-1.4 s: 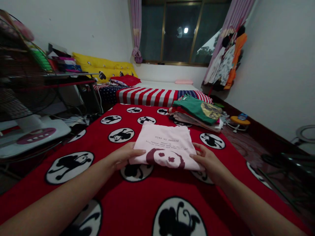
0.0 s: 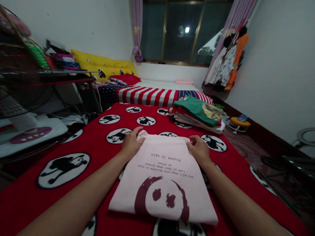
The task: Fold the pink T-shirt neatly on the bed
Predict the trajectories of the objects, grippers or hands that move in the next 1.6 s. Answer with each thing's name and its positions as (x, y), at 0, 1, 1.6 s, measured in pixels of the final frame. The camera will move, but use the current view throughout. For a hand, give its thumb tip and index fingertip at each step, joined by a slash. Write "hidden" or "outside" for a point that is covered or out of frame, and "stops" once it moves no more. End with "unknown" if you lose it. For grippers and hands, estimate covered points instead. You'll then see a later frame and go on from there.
left hand: (143, 137)/(143, 128) (145, 141)/(142, 133) (138, 136)/(135, 130)
right hand: (189, 142)/(190, 138) (183, 149)/(188, 140) (160, 211)/(147, 190)

